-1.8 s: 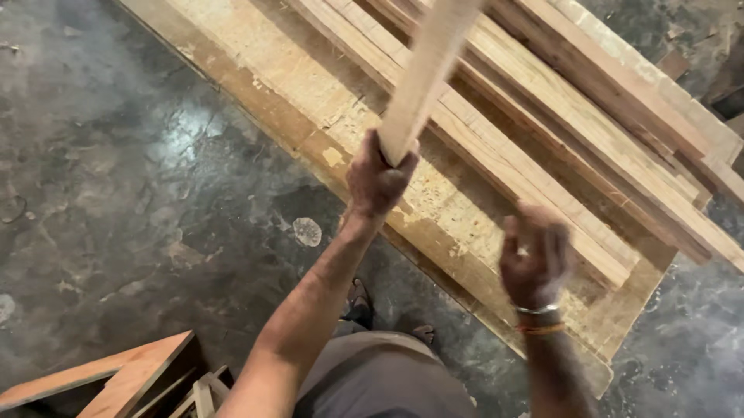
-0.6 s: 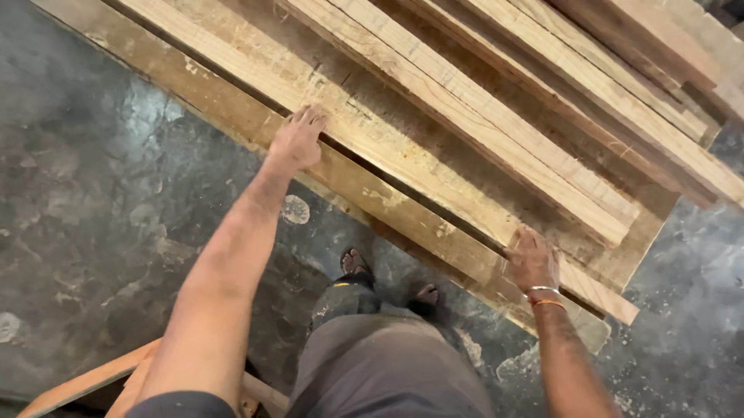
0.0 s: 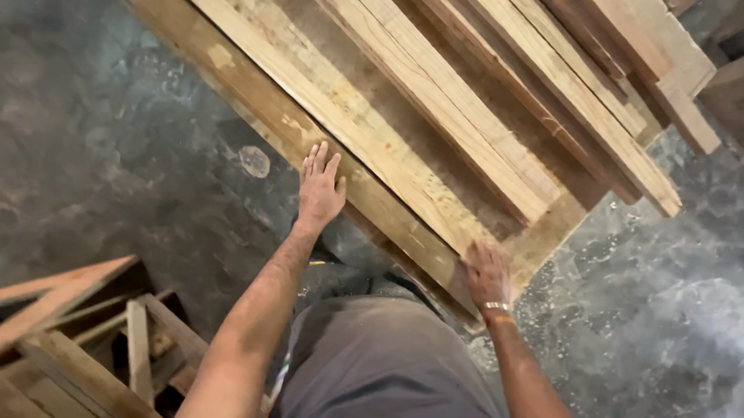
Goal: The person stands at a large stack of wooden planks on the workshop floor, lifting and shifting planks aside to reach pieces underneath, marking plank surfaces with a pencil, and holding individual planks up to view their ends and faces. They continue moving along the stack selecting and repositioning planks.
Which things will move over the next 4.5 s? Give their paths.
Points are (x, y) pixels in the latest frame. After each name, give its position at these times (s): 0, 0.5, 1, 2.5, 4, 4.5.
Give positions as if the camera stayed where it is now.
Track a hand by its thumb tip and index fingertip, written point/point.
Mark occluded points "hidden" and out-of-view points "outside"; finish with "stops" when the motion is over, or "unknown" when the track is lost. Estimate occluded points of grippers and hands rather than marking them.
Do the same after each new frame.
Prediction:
long pale wooden plank: (339, 120) (362, 145) (335, 126) (424, 184) stops
long brown plywood strip: (296, 134) (296, 134) (296, 134) (296, 134) (318, 155) (288, 128)
blue pencil: hidden hidden hidden hidden (479, 293) (502, 323)
left hand: (344, 178)/(339, 150) (396, 209)/(392, 179) (398, 220)/(389, 183) (392, 240)/(391, 192) (376, 228)/(354, 213) (373, 216)/(363, 213)
right hand: (458, 253)/(472, 227) (492, 301)/(514, 288) (447, 356)/(442, 354) (444, 352)/(447, 356) (461, 289)/(459, 275) (471, 301)/(509, 289)

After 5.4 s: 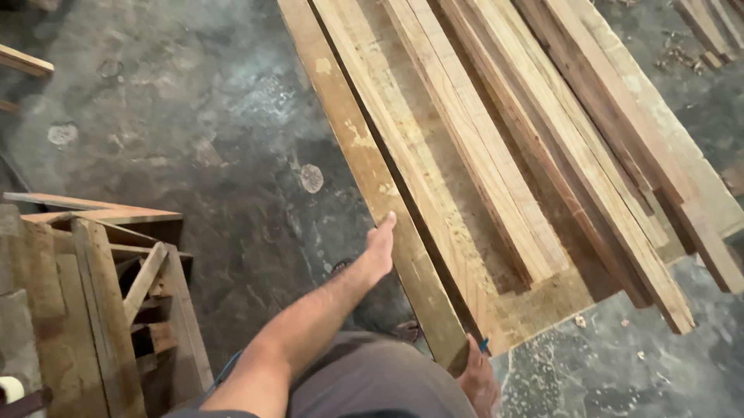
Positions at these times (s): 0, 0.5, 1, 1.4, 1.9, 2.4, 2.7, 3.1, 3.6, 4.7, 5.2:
long brown plywood strip: (352, 134) (358, 124) (394, 175) (389, 181) (381, 177) (378, 172) (379, 171) (377, 175) stops
blue pencil: (484, 345) (489, 348) (507, 332) (509, 340) (515, 356) (517, 357) (520, 360) (520, 380) (518, 384) (523, 385) (523, 380)
left hand: (393, 208)/(397, 215) (403, 206)/(405, 212) (424, 221)/(421, 225) (422, 226)/(417, 231) (417, 232)/(411, 235) (418, 234)/(414, 232) (418, 234)/(414, 234) (418, 237)/(413, 236) (418, 238)/(414, 238) (418, 240)/(413, 238) (419, 239)/(410, 244)
right hand: (439, 355)/(469, 322) (450, 343)/(476, 313) (458, 343)/(499, 312) (460, 345)/(502, 315) (461, 356)/(511, 331) (462, 360)/(511, 332) (469, 357)/(514, 336) (501, 360)/(513, 354) (500, 366)/(511, 360) (501, 365)/(516, 365) (501, 361)/(517, 359)

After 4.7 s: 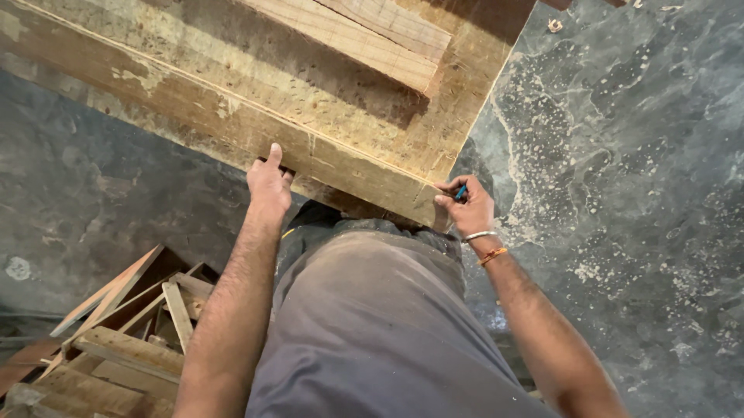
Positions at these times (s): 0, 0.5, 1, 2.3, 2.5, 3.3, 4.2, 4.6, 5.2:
long brown plywood strip: (184, 102) (191, 99) (216, 100) outside outside outside outside outside outside
blue pencil: (460, 193) (458, 189) (328, 141) outside outside outside outside outside outside
left hand: (275, 136)/(275, 134) (276, 134)/(278, 143) (272, 129)/(277, 136) outside outside outside outside outside outside
right hand: (432, 190)/(444, 179) (428, 187)/(443, 172) (303, 149)/(304, 132) outside outside outside outside outside outside

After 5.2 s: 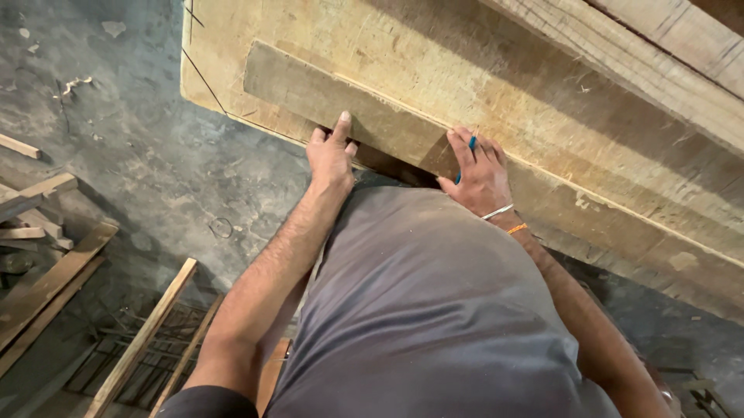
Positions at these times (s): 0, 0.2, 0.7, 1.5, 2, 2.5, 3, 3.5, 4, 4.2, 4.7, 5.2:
long brown plywood strip: (570, 214) (570, 212) (573, 213) (579, 214) (588, 221) (581, 214) (611, 221) (662, 253) (603, 224) (603, 220) (546, 191) (585, 213)
blue pencil: (470, 151) (471, 149) (470, 147) (469, 146) (515, 156) (400, 84) (425, 96) (528, 150) (572, 165) (646, 193) (403, 79) (467, 103)
left hand: (344, 110)/(342, 112) (344, 110)/(342, 113) (343, 109)/(341, 114) (337, 82)/(335, 76) (335, 83)/(330, 76) (337, 76)/(334, 70) (336, 76)/(331, 68) (370, 81)/(304, 45) (483, 138)/(411, 103) (483, 138)/(411, 103) (467, 141)/(413, 104) (486, 143)/(413, 109)
right hand: (440, 182)/(451, 130) (439, 182)/(451, 130) (437, 178)/(448, 124) (436, 180)/(448, 127) (480, 152)/(509, 122) (373, 72)/(370, 70) (396, 94)/(398, 90) (507, 147)/(506, 142) (546, 166)/(544, 160) (615, 191)/(611, 184) (380, 76)/(371, 69) (449, 110)/(449, 107)

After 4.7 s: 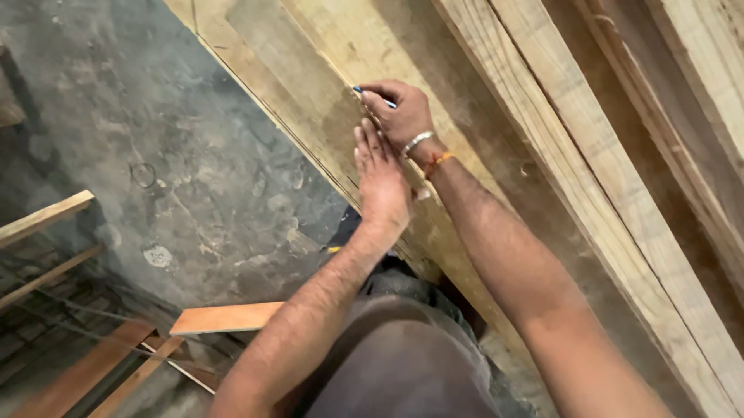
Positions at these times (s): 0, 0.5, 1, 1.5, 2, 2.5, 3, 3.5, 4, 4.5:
long brown plywood strip: (459, 261) (484, 295) (506, 317) (513, 332) (484, 297) (454, 260) (507, 318) (509, 325) (575, 396) (533, 360)
blue pencil: (375, 98) (423, 151) (538, 312) (501, 261) (477, 193) (346, 73) (491, 253) (518, 293) (536, 302) (523, 284)
left hand: (411, 187)/(378, 131) (426, 197)/(376, 135) (417, 194)/(368, 130) (419, 192)/(367, 127) (421, 193)/(372, 127) (418, 191)/(378, 128) (422, 192)/(374, 127) (430, 203)/(379, 139) (475, 268)/(442, 216) (472, 266)/(449, 225)
right hand: (355, 83)/(351, 75) (405, 149)/(407, 147) (524, 309)/(521, 301) (480, 264)/(485, 254) (467, 180)/(461, 173) (343, 74)/(337, 65) (487, 253)/(475, 240) (516, 299)/(506, 286) (521, 318)/(526, 308) (512, 300)/(511, 285)

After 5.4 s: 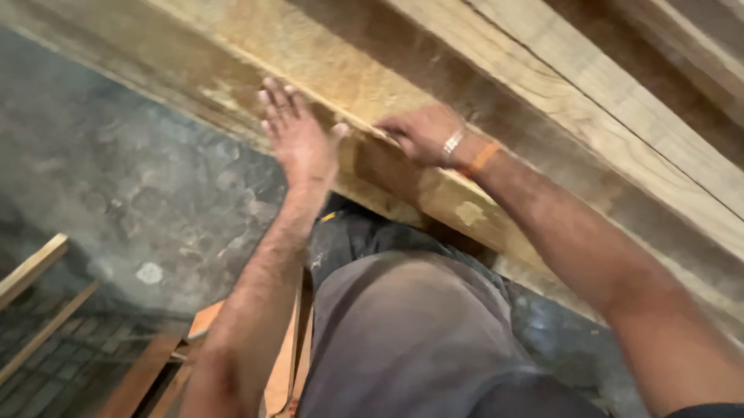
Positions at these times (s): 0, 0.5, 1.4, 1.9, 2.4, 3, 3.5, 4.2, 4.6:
blue pencil: (389, 131) (467, 179) (579, 247) (536, 222) (552, 230) hidden hidden (532, 219) (532, 214)
left hand: (345, 128)/(288, 87) (335, 128)/(279, 85) (320, 127)/(267, 81) (322, 128)/(267, 82) (323, 127)/(269, 83) (317, 129)/(263, 83) (320, 130)/(265, 85) stops
right hand: (392, 135)/(374, 125) (518, 211)/(501, 193) (543, 283)/(572, 244) (504, 261)/(529, 222) (502, 259)/(551, 227) (654, 300)/(637, 295) (651, 307)/(633, 300) (498, 260)/(527, 221) (501, 260)/(525, 223)

